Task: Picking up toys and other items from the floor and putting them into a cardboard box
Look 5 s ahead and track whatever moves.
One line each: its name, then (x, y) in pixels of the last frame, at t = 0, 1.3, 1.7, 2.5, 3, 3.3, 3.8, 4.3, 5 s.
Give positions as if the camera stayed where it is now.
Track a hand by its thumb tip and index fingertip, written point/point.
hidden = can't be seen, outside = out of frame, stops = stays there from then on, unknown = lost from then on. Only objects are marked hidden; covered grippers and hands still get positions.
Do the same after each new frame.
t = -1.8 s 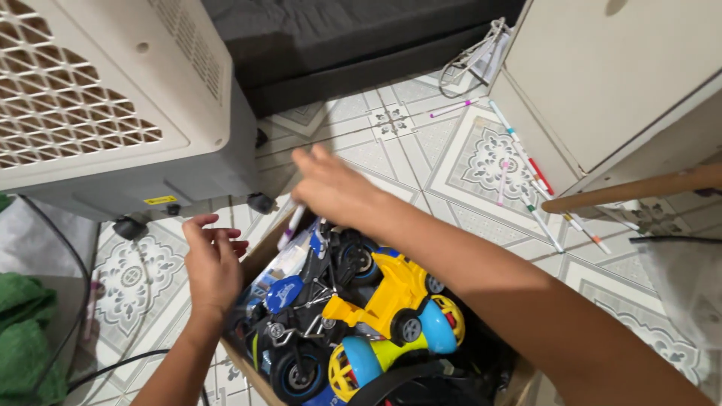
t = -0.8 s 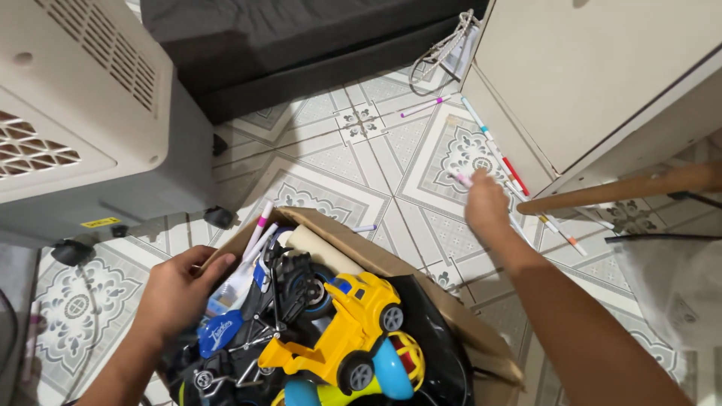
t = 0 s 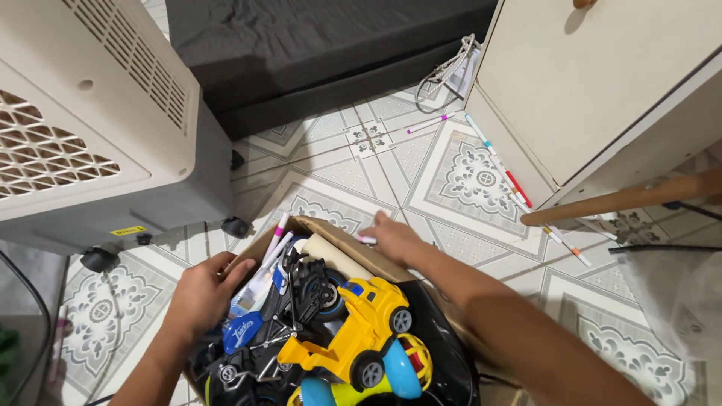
cardboard box of toys: (333, 327) (352, 277) (357, 262) stops
white marker with pink band: (368, 239) (439, 130) (401, 195) (426, 137) (441, 151) hidden hidden hidden hidden
white marker with green band: hidden hidden hidden (456, 209) (452, 229) (467, 258) (466, 236) (465, 215) (465, 215)
white marker with purple band: hidden (389, 119) (348, 211) (367, 227) (393, 183) (453, 195) (496, 216) stops
bunch of white markers with orange and yellow bands: (567, 246) (567, 246) (567, 246) (567, 246) (567, 246) (567, 246) (567, 246) (567, 246) (551, 230)
left hand: (251, 262)/(241, 274) (225, 256)/(217, 278) (276, 222)/(254, 204) (348, 240)/(333, 220) (408, 223)/(400, 230) (451, 216)/(447, 223) (522, 272)/(495, 211) (512, 294)/(503, 240) (509, 297)/(504, 243)
right hand: (374, 249)/(357, 235) (419, 144)/(421, 167) (386, 209)/(386, 208) (395, 156)/(410, 178) (415, 173)/(429, 167) (432, 191)/(451, 202) (531, 222)/(537, 233) (595, 239)/(603, 217) (540, 236)/(553, 238)

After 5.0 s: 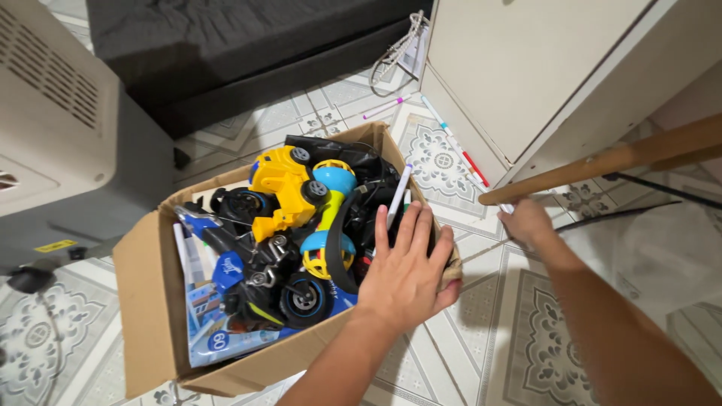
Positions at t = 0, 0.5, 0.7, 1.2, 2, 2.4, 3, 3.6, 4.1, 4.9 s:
bunch of white markers with orange and yellow bands: (508, 210) (524, 275) (518, 277) (434, 219) (405, 209) (397, 204) (375, 196) stops
red marker: (475, 169) (475, 169) (475, 169) (475, 169) (475, 169) (475, 169) (473, 161) (450, 162) (434, 167) (401, 174)
left hand: (457, 284)/(449, 230) (452, 268)/(429, 232) (435, 266)/(414, 236) (391, 180)/(396, 180) (373, 198)/(355, 181) (438, 303)/(422, 273) (396, 263)/(379, 243) (396, 253)/(380, 228) (392, 252)/(379, 225) (382, 237)/(365, 212)
right hand: (497, 217)/(510, 218) (501, 268)/(512, 274) (499, 278)/(507, 290) (432, 251)/(433, 257) (382, 168)/(382, 195) (372, 199)/(393, 211) (476, 178)/(482, 176) (445, 178)/(456, 169) (433, 188)/(434, 194) (392, 171)/(394, 195)

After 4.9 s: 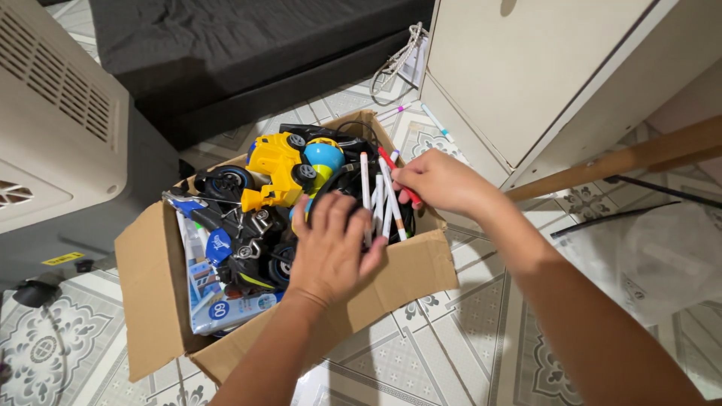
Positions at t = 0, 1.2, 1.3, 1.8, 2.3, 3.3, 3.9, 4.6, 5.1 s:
red marker: (399, 177) (402, 207) (402, 207) (402, 207) (402, 207) hidden hidden hidden hidden
white marker with teal band: (437, 123) (437, 123) (437, 123) (406, 126) (398, 131) (370, 152) (395, 213) (411, 215) (411, 215)
white marker with magenta band: (391, 112) (391, 112) (391, 112) (391, 112) (382, 133) (353, 200) (385, 201) (389, 194) (389, 194)
clear plastic zip pouch: (643, 257) (643, 257) (643, 257) (643, 257) (643, 257) (643, 257) (643, 257) (650, 251) (545, 236)
left hand: (383, 240)/(365, 216) (362, 208)/(347, 188) (363, 209)/(349, 190) (362, 199)/(347, 192) (358, 205)/(350, 194) (335, 213)/(318, 193) (325, 205)/(310, 190) (331, 202)/(314, 189) (336, 210)/(315, 192)
right hand: (390, 175)/(393, 199) (439, 159)/(438, 159) (442, 149)/(443, 147) (424, 135)/(420, 128) (384, 146)/(388, 137) (367, 187)/(360, 175) (389, 195)/(397, 175) (571, 270)/(597, 263) (518, 268)/(522, 259)

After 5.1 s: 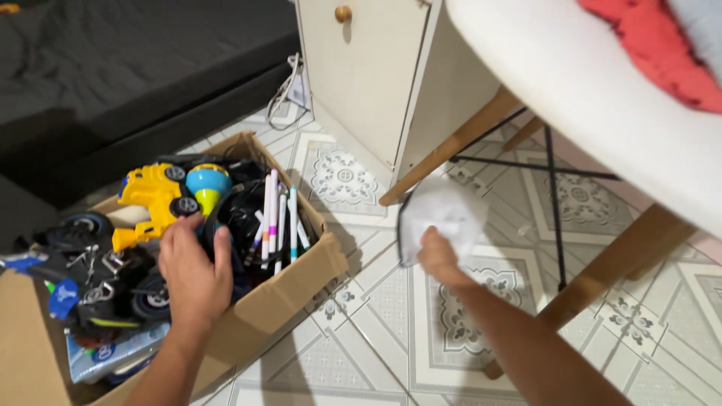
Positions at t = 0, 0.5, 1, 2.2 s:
clear plastic zip pouch: (440, 220) (324, 169) (214, 219) (245, 215)
left hand: (223, 232)/(201, 219) (238, 239)/(207, 223) (261, 274)/(236, 223) (273, 243)/(275, 245)
right hand: (423, 252)/(426, 244) (343, 192)/(322, 152) (245, 259)/(229, 252) (280, 233)/(254, 215)

